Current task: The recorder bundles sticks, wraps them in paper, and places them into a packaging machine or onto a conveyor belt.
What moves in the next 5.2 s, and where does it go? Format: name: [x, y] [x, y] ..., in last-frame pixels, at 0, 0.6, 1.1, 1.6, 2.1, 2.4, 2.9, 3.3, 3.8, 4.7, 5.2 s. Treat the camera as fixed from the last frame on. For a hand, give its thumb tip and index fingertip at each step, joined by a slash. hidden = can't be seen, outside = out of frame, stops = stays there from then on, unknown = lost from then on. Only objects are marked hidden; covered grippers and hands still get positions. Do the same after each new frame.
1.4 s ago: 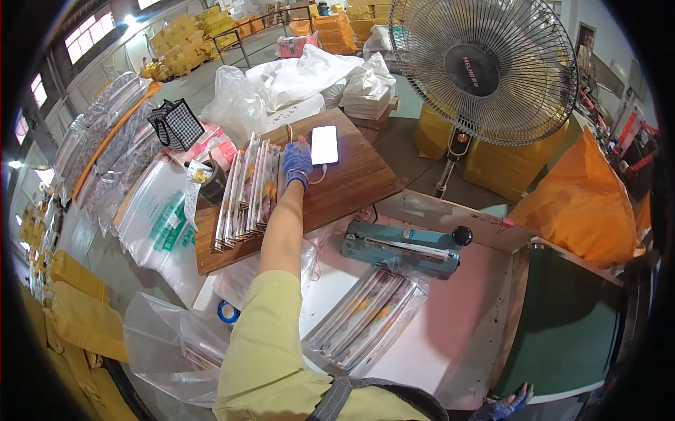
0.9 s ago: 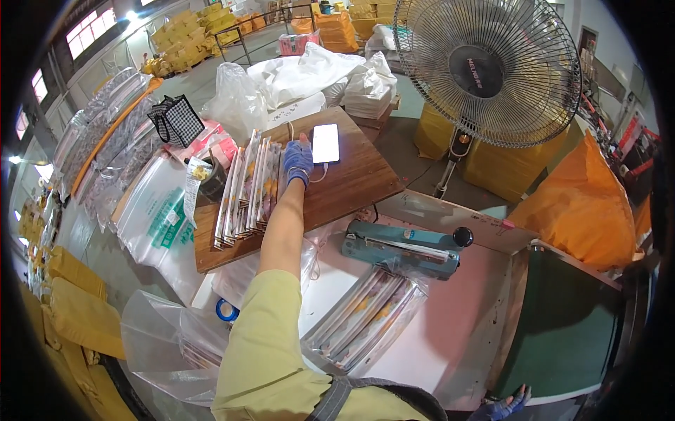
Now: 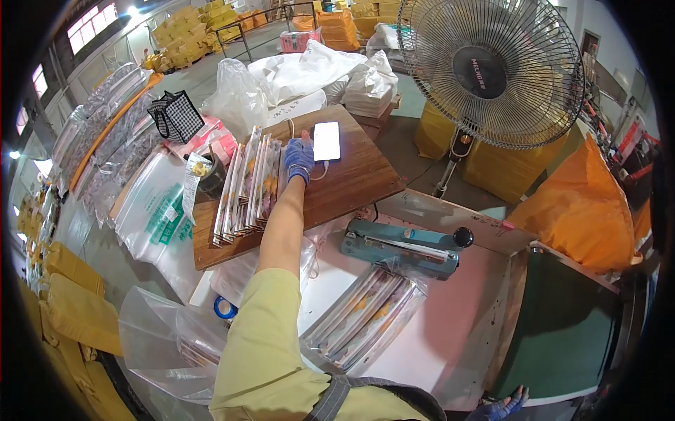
left hand: [306, 130]/[308, 147] [310, 133]/[308, 147] [317, 138]/[309, 143] [330, 155]/[309, 132] [333, 156]/[312, 132] [338, 142]/[313, 127] [347, 136]/[336, 131] [439, 316]/[456, 288] [422, 326]/[439, 307] [419, 333]/[433, 315] [425, 336]/[437, 318]
right hand: [516, 393]/[525, 385] [516, 394]/[525, 386] [516, 395]/[525, 385] [516, 394]/[525, 385] [516, 395]/[526, 386] [516, 393]/[525, 384] [505, 400]/[516, 390] [505, 392]/[517, 384] [502, 386]/[517, 380] [583, 390]/[580, 390] unknown

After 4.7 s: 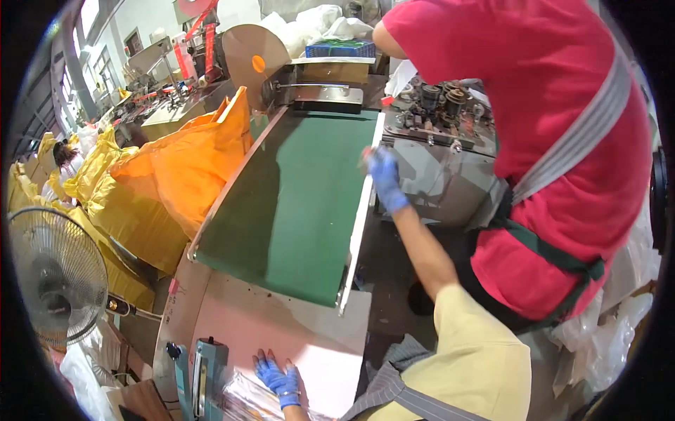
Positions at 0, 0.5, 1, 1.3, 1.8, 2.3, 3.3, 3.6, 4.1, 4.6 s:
small red wrapper scrap: [387, 101] [339, 95] [273, 92] hidden hidden hidden hidden hidden hidden hidden
right hand: [371, 156]/[370, 160] [399, 91]/[404, 93] [278, 85]/[277, 82] [206, 99]/[209, 96] [281, 293]/[271, 286] [361, 346]/[354, 333] stops

